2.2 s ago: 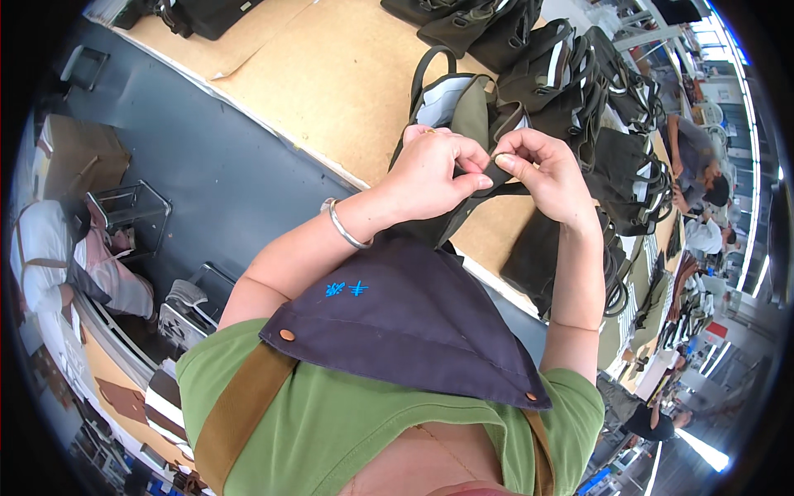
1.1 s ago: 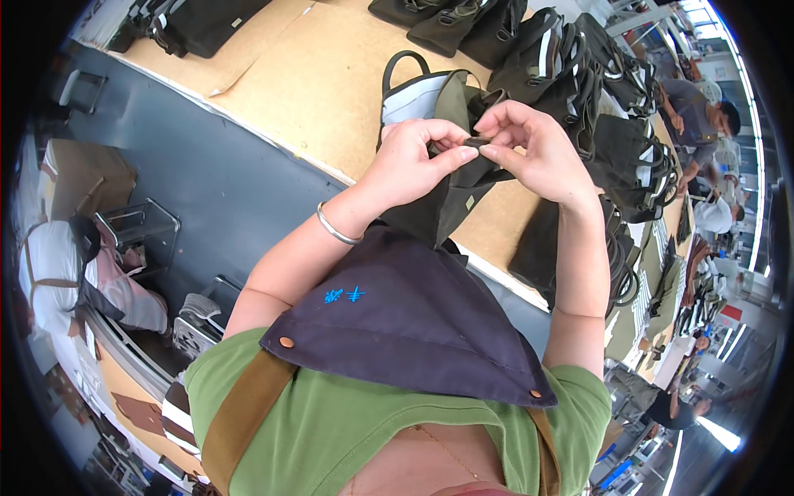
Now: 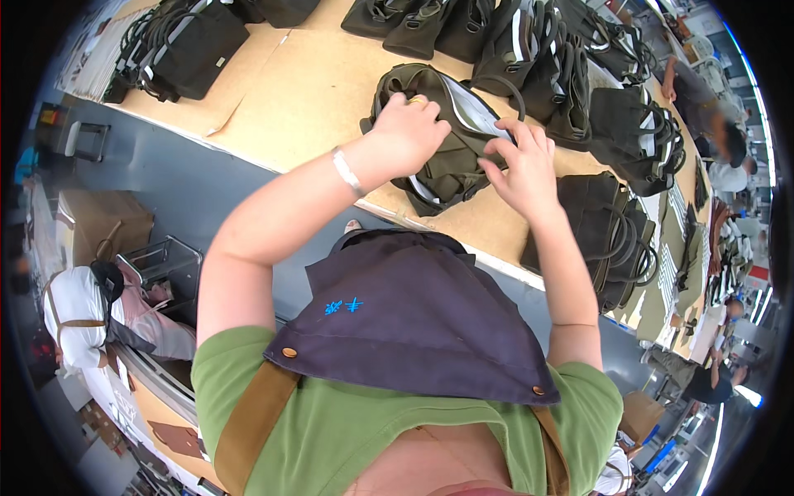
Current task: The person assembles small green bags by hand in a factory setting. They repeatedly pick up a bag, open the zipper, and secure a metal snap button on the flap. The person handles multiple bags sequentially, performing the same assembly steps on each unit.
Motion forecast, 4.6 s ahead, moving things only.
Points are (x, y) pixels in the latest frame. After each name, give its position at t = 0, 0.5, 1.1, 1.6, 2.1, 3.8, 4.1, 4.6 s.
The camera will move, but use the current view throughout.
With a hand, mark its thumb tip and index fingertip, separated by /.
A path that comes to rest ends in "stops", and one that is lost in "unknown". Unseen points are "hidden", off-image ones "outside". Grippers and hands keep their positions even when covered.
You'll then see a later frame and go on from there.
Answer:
dark green handbag: (440, 139) (434, 144) (427, 147) (427, 144) (447, 154) (447, 171) stops
left hand: (425, 148)/(434, 130) (397, 120)/(416, 100) (401, 130)/(413, 125) (439, 205)/(445, 195) (429, 190)/(432, 179) (437, 159)/(433, 140) (439, 163)/(436, 142) (437, 166)/(435, 147)
right hand: (485, 167)/(490, 159) (459, 173)/(455, 167) (469, 167)/(459, 160) (466, 186)/(457, 178) (457, 163)/(461, 163) (468, 173)/(456, 168) (467, 174)/(455, 170) (463, 185)/(458, 184)

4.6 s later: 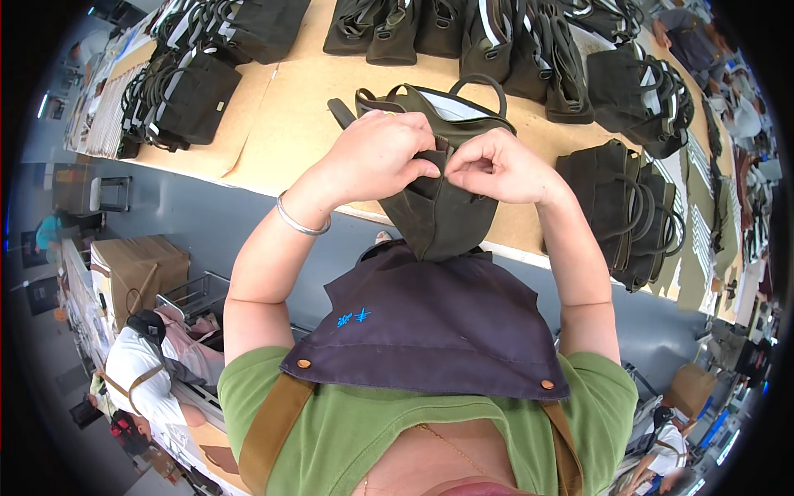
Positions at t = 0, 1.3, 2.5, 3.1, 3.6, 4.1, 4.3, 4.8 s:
left hand: (426, 172)/(421, 153) (429, 154)/(422, 146) (422, 160)/(428, 155) (419, 162)/(423, 157) (421, 164)/(424, 159) (422, 176)/(420, 173) (420, 180)/(416, 175) (409, 181)/(412, 165)
right hand: (455, 185)/(451, 184) (455, 164)/(447, 156) (434, 191)/(443, 182) (430, 184)/(437, 177) (427, 182)/(436, 180) (454, 192)/(461, 155) (476, 206)/(466, 160) (465, 173)/(456, 164)

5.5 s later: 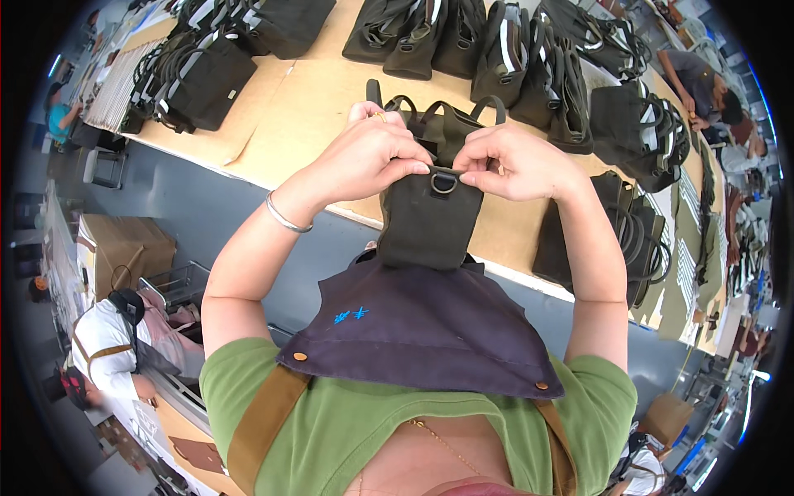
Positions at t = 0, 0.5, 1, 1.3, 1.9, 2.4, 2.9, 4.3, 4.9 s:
dark green handbag: (434, 192) (435, 195) (438, 194) (445, 199) (439, 202) (438, 203) (441, 203) (454, 168) (442, 157)
left hand: (421, 176)/(423, 168) (418, 182)/(414, 176) (413, 185)/(421, 163) (437, 191)/(434, 173) (436, 198)/(434, 182) (435, 193)/(441, 184) (435, 196)/(436, 189) (417, 227)/(422, 229) (457, 219)/(458, 173)
right hand: (471, 178)/(463, 173) (460, 179)/(458, 178) (474, 170)/(474, 169) (466, 178)/(466, 180) (457, 187)/(456, 188) (457, 189)/(450, 187) (462, 180)/(461, 178) (476, 231)/(467, 226) (461, 159)/(478, 136)

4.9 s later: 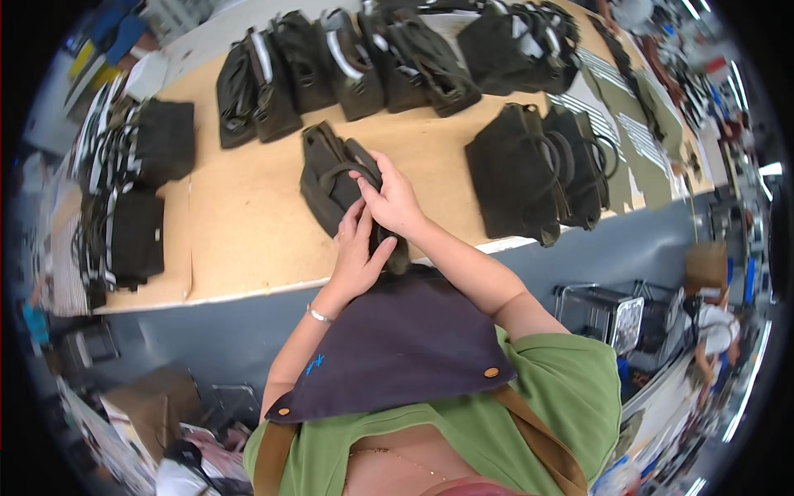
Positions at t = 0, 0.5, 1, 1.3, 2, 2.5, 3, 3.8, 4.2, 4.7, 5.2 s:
dark green handbag: (347, 192) (470, 179) stops
dark green handbag with striped strap: (496, 56) (496, 56) (501, 47) (496, 52) (319, 144) (321, 209) (346, 211) (355, 203) (353, 209) (335, 229) (333, 247)
left hand: (388, 241)/(366, 200) (387, 264)/(389, 252) (370, 263)/(370, 258) (365, 273)/(364, 269) (266, 228)/(285, 203) (309, 249)/(291, 224) (266, 234)/(267, 221) (389, 261)/(378, 251) (402, 269)/(385, 247) (352, 239)/(341, 229) (334, 227)/(322, 222)
right hand: (361, 187)/(366, 157) (502, 176)/(523, 141) (506, 52)/(525, 46) (504, 26)/(512, 33) (264, 230)/(265, 185) (356, 175)/(376, 145) (411, 183)/(416, 178) (384, 208)/(379, 209) (381, 215)/(375, 206) (346, 199)/(344, 195) (339, 194)/(334, 194)

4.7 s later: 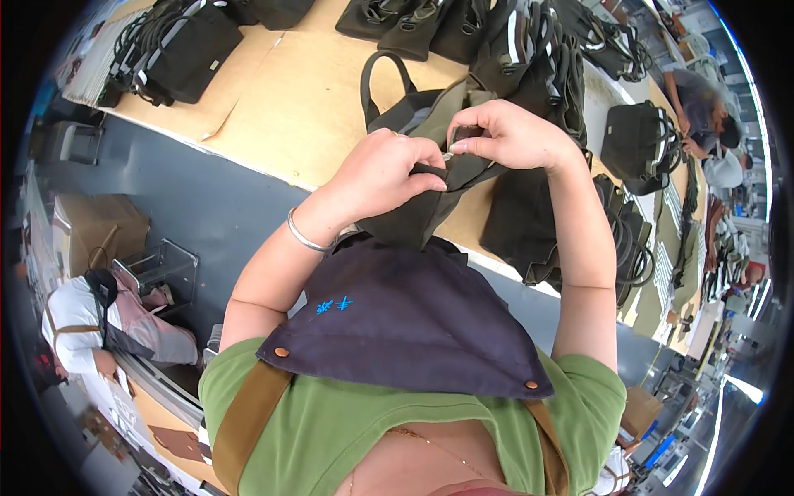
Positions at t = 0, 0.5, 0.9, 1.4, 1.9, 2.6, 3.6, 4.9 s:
dark green handbag with striped strap: (428, 167) (419, 182) (413, 185) (415, 186) (413, 187) (410, 187) (405, 186) (411, 174)
left hand: (437, 187)/(434, 171) (436, 165)/(427, 153) (437, 171)/(427, 160) (440, 172)/(426, 166) (442, 175)/(424, 169) (438, 173)/(420, 168) (432, 181)/(423, 164) (439, 152)/(427, 151)
right hand: (456, 149)/(455, 144) (456, 140)/(449, 137) (463, 149)/(449, 150) (473, 155)/(456, 156) (464, 158)/(451, 160) (466, 156)/(453, 160) (454, 169)/(448, 164) (451, 134)/(446, 133)

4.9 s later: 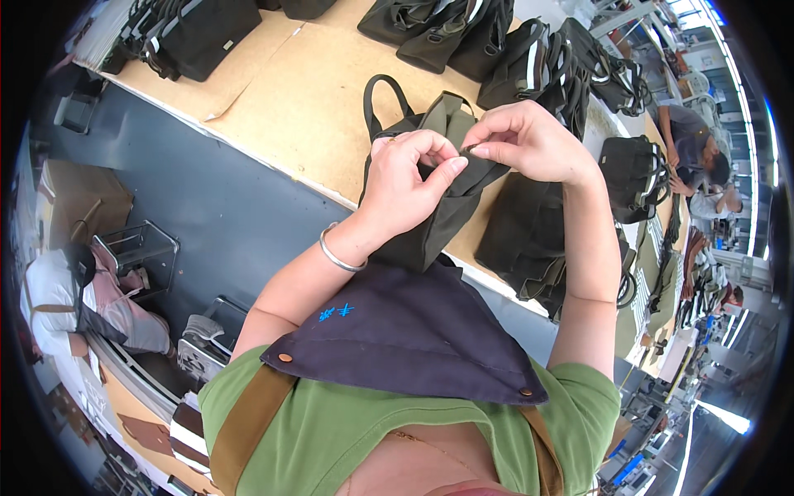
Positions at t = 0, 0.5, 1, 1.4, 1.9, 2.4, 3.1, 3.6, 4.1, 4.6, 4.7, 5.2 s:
dark green handbag with striped strap: (432, 184) (426, 180) (425, 183) (425, 182) (416, 189) (435, 140) (439, 146) stops
left hand: (462, 166)/(450, 164) (458, 161)/(446, 163) (460, 165)/(445, 160) (462, 174)/(453, 165) (404, 143)/(424, 132) (390, 185)/(399, 178) (423, 138)/(422, 135) (416, 184)/(414, 187) (429, 164)/(423, 161) (432, 153)/(432, 138) (423, 158)/(424, 145) (418, 210)/(429, 196)
right hand: (476, 151)/(470, 149) (477, 153)/(471, 151) (472, 153)/(470, 148) (472, 153)/(470, 148) (455, 166)/(460, 154) (501, 191)/(504, 183) (446, 179)/(448, 171) (446, 176)/(444, 172) (450, 174)/(446, 168) (443, 176)/(440, 173) stops

